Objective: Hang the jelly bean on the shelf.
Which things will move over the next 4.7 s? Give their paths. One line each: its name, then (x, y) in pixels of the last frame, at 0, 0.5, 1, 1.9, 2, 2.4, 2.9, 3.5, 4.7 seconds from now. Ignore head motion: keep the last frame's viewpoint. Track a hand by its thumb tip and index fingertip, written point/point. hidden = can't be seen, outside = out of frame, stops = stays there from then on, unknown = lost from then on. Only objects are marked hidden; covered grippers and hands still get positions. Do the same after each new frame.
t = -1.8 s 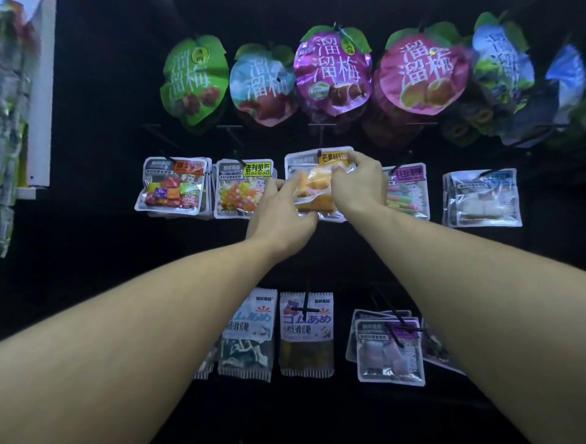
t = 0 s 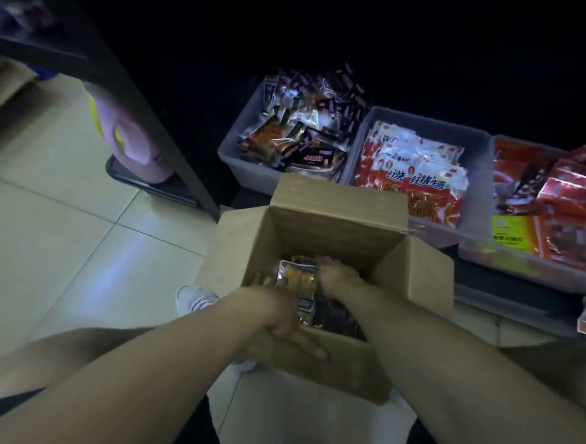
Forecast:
marshmallow packet with purple label: hidden hidden hidden (338, 314) (338, 310) (368, 280) (394, 253) (381, 207) (372, 162)
jelly bean packet with yellow label: hidden hidden hidden hidden hidden hidden (376, 287) (381, 247) (347, 206)
open cardboard box: (325, 284) (327, 281) (328, 278) (326, 275) (328, 281) (337, 306) stops

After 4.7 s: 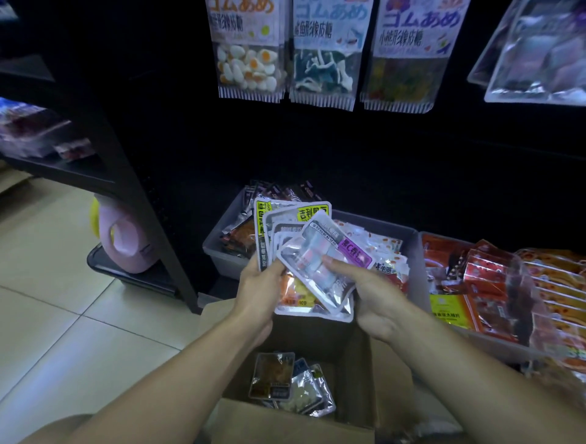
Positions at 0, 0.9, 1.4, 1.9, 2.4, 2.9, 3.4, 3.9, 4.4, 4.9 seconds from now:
marshmallow packet with purple label: (325, 260) (476, 205) outside outside outside outside stops
jelly bean packet with yellow label: (309, 293) (383, 251) (531, 225) (550, 216) (539, 211) (417, 248) (346, 251) (373, 225) outside outside
jelly bean packet with yellow label: hidden hidden hidden hidden hidden hidden hidden (312, 223) (374, 92) outside
left hand: (289, 255)/(290, 245) (381, 247)/(359, 205) (513, 222)/(494, 165) (534, 207)/(507, 149) (523, 204)/(496, 150) (413, 248)/(387, 207) (352, 253)/(318, 219) (340, 225)/(316, 195) (389, 62)/(333, 9) outside
right hand: (317, 260)/(322, 262) (425, 219)/(435, 210) outside outside outside (467, 170)/(460, 178) (358, 250)/(371, 243) (389, 223)/(402, 218) outside unknown

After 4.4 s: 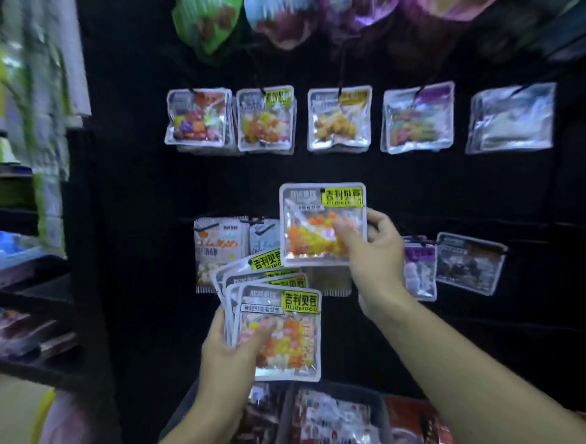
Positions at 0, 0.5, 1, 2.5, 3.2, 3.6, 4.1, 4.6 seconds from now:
jelly bean packet with yellow label: (322, 224) (258, 106) (255, 103) (264, 117) (264, 117) (264, 117) hidden hidden
jelly bean packet with yellow label: (278, 332) (252, 236) (227, 255) (216, 263) (259, 273) (258, 173) (258, 105) (269, 118)
jelly bean packet with yellow label: hidden hidden hidden hidden hidden (221, 272) (222, 253) (213, 270)
left hand: (282, 320)/(257, 290) (250, 224)/(235, 208) (224, 240)/(208, 221) (213, 252)/(199, 235) (225, 254)/(213, 240) (209, 260)/(200, 249) (209, 240)/(205, 234) (201, 259)/(191, 250)
right hand: (335, 221)/(348, 216) (269, 92)/(283, 94) (268, 91)/(282, 91) (237, 168)/(253, 158) (265, 265)/(274, 259) (260, 160)/(277, 154) (263, 87)/(286, 79) (282, 113)/(297, 112)

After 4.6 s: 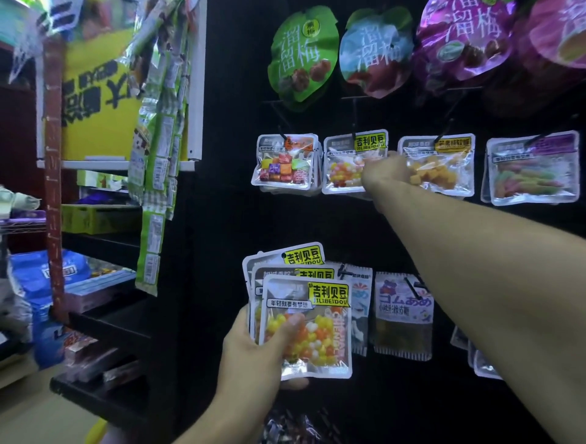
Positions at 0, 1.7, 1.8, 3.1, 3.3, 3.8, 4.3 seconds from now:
jelly bean packet with yellow label: (306, 327) (354, 152) (353, 143) (357, 162) stops
jelly bean packet with yellow label: hidden (330, 303) (336, 307) (322, 312) (339, 311) (371, 296) (389, 281)
left hand: (300, 316)/(287, 303) (310, 288)/(313, 283) (318, 294)/(320, 289) (307, 301)/(308, 291) (316, 294)/(318, 289) (346, 276)/(345, 276) (353, 260)/(344, 263)
right hand: (373, 157)/(385, 156) (374, 132)/(388, 137) (375, 129)/(388, 134) (375, 186)/(389, 173) (353, 206)/(357, 223) (361, 289)/(368, 252) (378, 282)/(384, 252)

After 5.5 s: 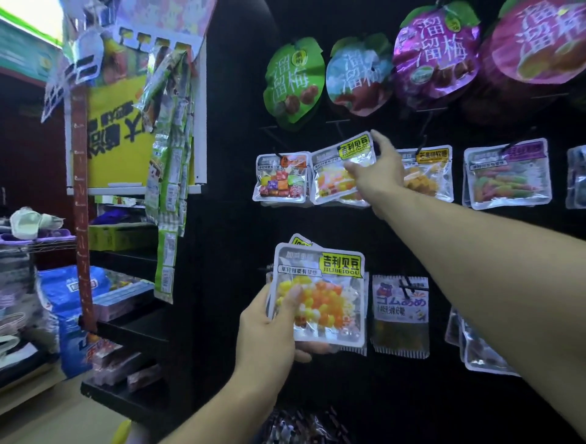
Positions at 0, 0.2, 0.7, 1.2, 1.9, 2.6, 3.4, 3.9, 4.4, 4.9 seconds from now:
jelly bean packet with yellow label: (344, 168) (341, 161) (341, 171) (343, 178) (354, 178) hidden hidden hidden hidden hidden
jelly bean packet with yellow label: (318, 295) (302, 298) (294, 310) (287, 314) (310, 280) (344, 170) (343, 173) (344, 179) (349, 178) (349, 178)
jelly bean packet with yellow label: hidden hidden hidden hidden hidden (321, 287) (299, 291) (305, 301) (339, 288) (359, 260)
left hand: (299, 282)/(307, 282) (285, 286)/(294, 288) (277, 300)/(284, 298) (271, 302)/(279, 301) (290, 274)/(299, 274) (305, 281)/(315, 278) (282, 288)/(291, 286) (289, 296)/(298, 295) (322, 283)/(332, 282) (344, 246)/(319, 256)
right hand: (344, 158)/(371, 129) (345, 152)/(370, 125) (353, 161)/(371, 142) (358, 183)/(353, 159) (323, 269)/(345, 270) (358, 170)/(376, 127) (357, 170)/(371, 146) (348, 184)/(361, 163) (342, 211)/(351, 224) (364, 229)/(369, 224)

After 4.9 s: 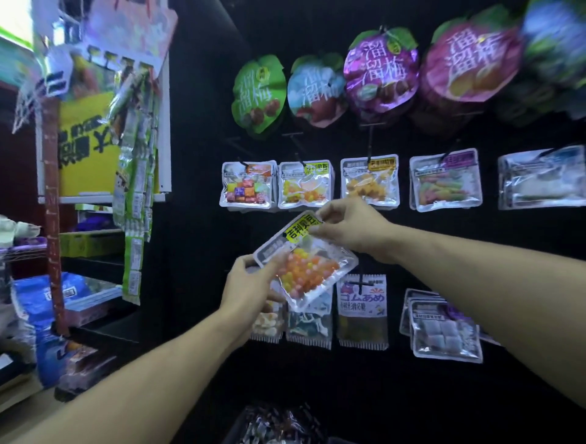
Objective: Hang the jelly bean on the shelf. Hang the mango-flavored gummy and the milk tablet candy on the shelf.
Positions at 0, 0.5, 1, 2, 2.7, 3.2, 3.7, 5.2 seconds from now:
jelly bean packet with yellow label: (306, 259) (294, 193) (300, 181) hidden hidden hidden hidden hidden
left hand: (290, 247)/(272, 257) (286, 200)/(270, 174) (293, 187)/(281, 173) (300, 354)/(309, 314) outside unknown
right hand: (310, 231)/(315, 227) (304, 189)/(313, 162) (316, 175)/(324, 154) (324, 314)/(320, 300) outside outside outside outside

